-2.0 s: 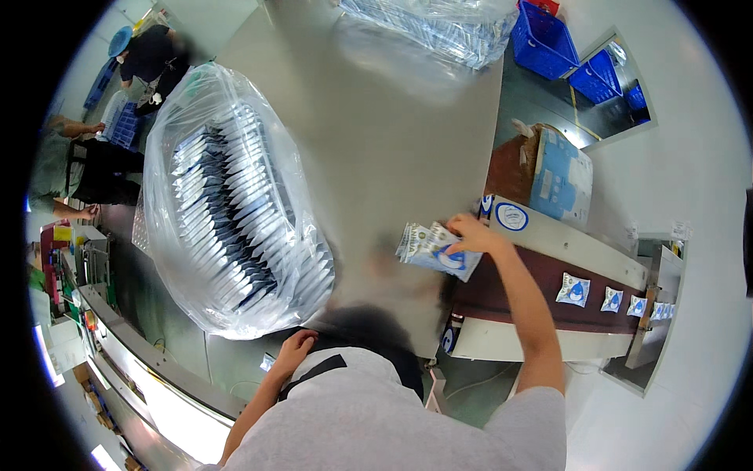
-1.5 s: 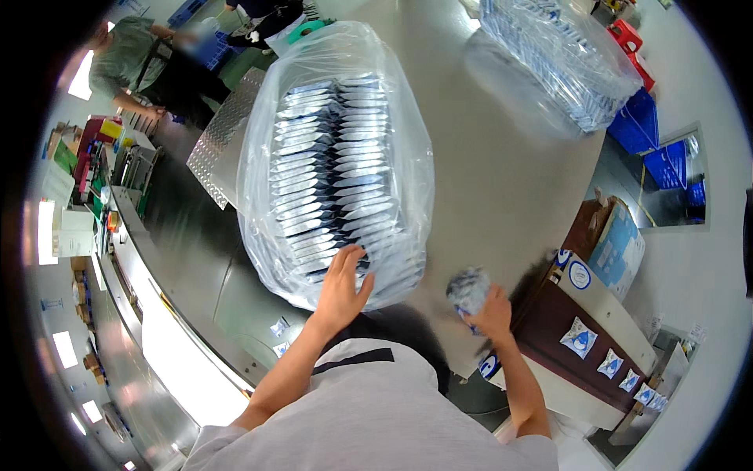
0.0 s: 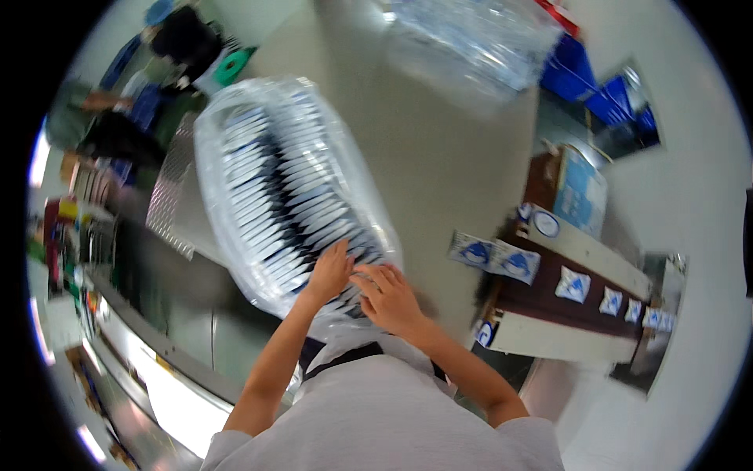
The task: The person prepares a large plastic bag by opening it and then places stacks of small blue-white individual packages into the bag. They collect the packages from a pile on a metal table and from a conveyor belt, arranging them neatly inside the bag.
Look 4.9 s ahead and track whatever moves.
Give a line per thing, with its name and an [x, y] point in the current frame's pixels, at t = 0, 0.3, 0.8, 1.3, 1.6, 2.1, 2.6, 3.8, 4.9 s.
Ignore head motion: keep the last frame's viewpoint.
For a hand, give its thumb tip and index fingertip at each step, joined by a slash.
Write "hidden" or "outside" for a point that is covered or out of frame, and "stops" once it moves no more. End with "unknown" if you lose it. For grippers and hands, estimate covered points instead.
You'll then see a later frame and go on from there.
stack of blue-white packages: [473, 251] [473, 251] [473, 251] [473, 251] [473, 251] [456, 274] [407, 203] [351, 244] hidden
left hand: [354, 263]/[348, 242] [366, 271]/[360, 245] [363, 270]/[355, 248] [360, 273]/[354, 250] [364, 276]/[355, 252] [372, 276]/[361, 254] [383, 299]/[367, 264] [350, 236]/[327, 219] [336, 238]/[315, 222]
right hand: [366, 299]/[358, 277] [471, 300]/[472, 290] [585, 298]/[587, 291] [588, 298]/[591, 286] [552, 268]/[554, 252] [461, 293]/[473, 257] [397, 256]/[406, 209] [367, 254]/[373, 232] [577, 300]/[580, 286]

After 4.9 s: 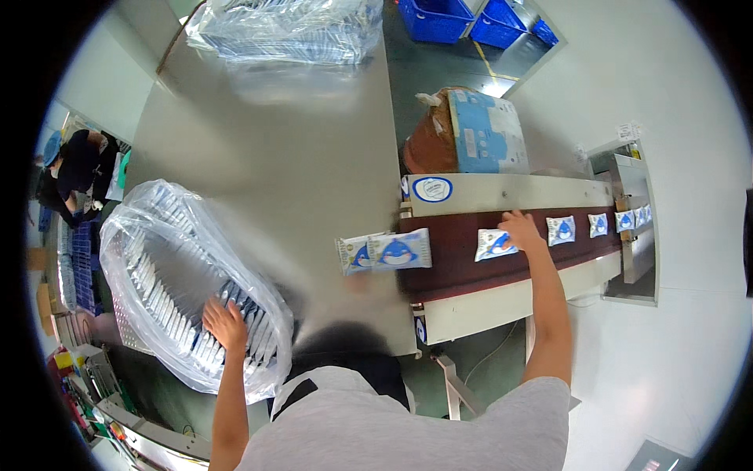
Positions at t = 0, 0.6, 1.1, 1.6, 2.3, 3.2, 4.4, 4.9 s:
stack of blue-white packages: [362, 253] [362, 253] [372, 257] [340, 268] [195, 282] hidden hidden hidden
left hand: [230, 299]/[211, 293] [231, 301]/[211, 294] [238, 296]/[217, 288] [246, 307]/[220, 290] [230, 308]/[209, 293] [213, 274]/[195, 261] [207, 279]/[190, 268] [208, 283]/[191, 271]
right hand: [507, 247]/[503, 231] [531, 251]/[524, 224] [387, 267]/[373, 233] [351, 279]/[370, 241] [223, 289]/[196, 269] [246, 296]/[244, 287] [553, 233]/[551, 222] [488, 242]/[484, 222]

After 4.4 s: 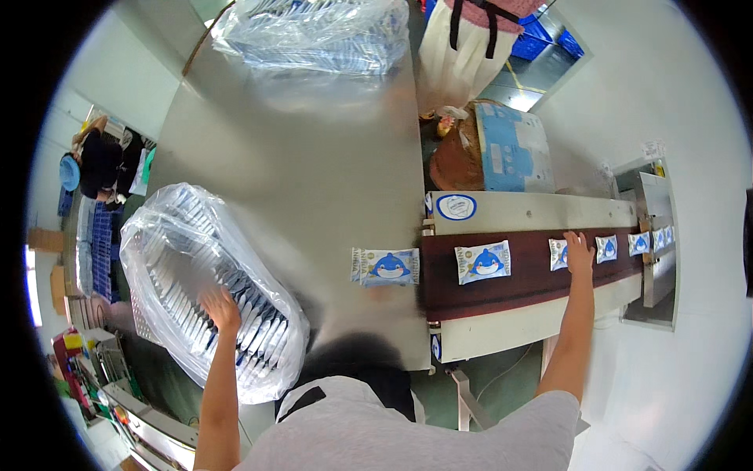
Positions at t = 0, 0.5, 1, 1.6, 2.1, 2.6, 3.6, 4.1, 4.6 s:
stack of blue-white packages: [386, 266] [386, 266] [366, 294] [178, 256] [195, 260] [194, 258] hidden hidden hidden
left hand: [225, 285]/[209, 274] [226, 289]/[209, 277] [232, 287]/[214, 275] [247, 287]/[230, 275] [245, 290]/[222, 275] [207, 250]/[195, 245] [229, 286]/[210, 272] [232, 298]/[212, 284] [236, 301]/[213, 286]
right hand: [572, 248]/[570, 237] [505, 258]/[501, 238] [388, 315]/[391, 272] [206, 284]/[208, 246] [227, 262]/[198, 240] [216, 226]/[218, 227] [429, 290]/[428, 283] [555, 254]/[552, 239] [493, 262]/[494, 242]

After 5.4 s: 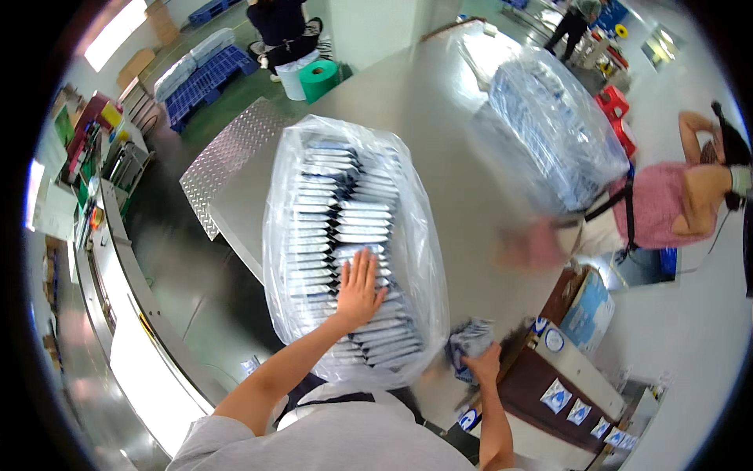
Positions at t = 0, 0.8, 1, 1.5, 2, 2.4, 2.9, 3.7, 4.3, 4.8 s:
stack of blue-white packages: [472, 347] [385, 183] [375, 180] [373, 177] hidden hidden hidden hidden hidden hidden
stack of blue-white packages: hidden hidden hidden hidden [473, 337] [473, 337] [473, 337] [469, 345] [454, 336] [494, 288]
left hand: [386, 287]/[374, 256] [390, 233]/[379, 209] [388, 234]/[376, 210] [383, 178]/[379, 160] [382, 213]/[377, 185] [371, 266]/[368, 238] [368, 280]/[368, 254] [477, 361]/[472, 359] [450, 370]/[450, 373] [387, 171]/[398, 150]
right hand: [466, 356]/[492, 341] [395, 200]/[395, 161] [368, 200]/[377, 163] [363, 204]/[368, 176] [441, 334]/[450, 323] [458, 361]/[466, 353] [557, 388]/[559, 381] [469, 366]/[480, 341] [444, 348]/[475, 327] [481, 300]/[492, 283]

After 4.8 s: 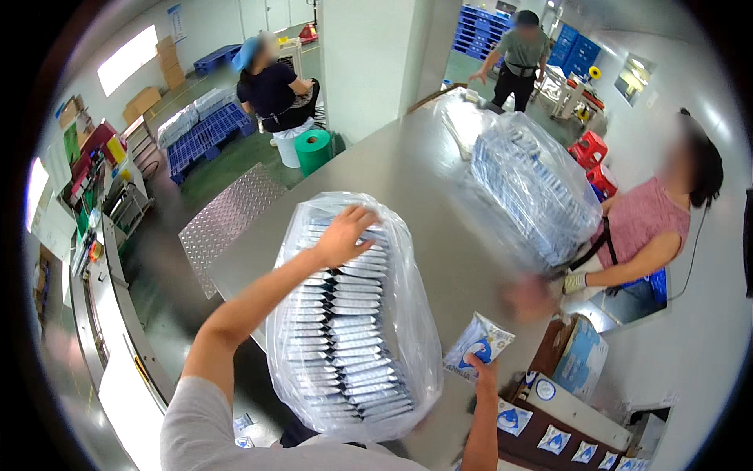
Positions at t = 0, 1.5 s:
stack of blue-white packages: [478, 346] [362, 218]
left hand: [374, 246]/[382, 227] [240, 328]/[248, 326]
right hand: [466, 358]/[476, 341] [419, 299]/[429, 280]

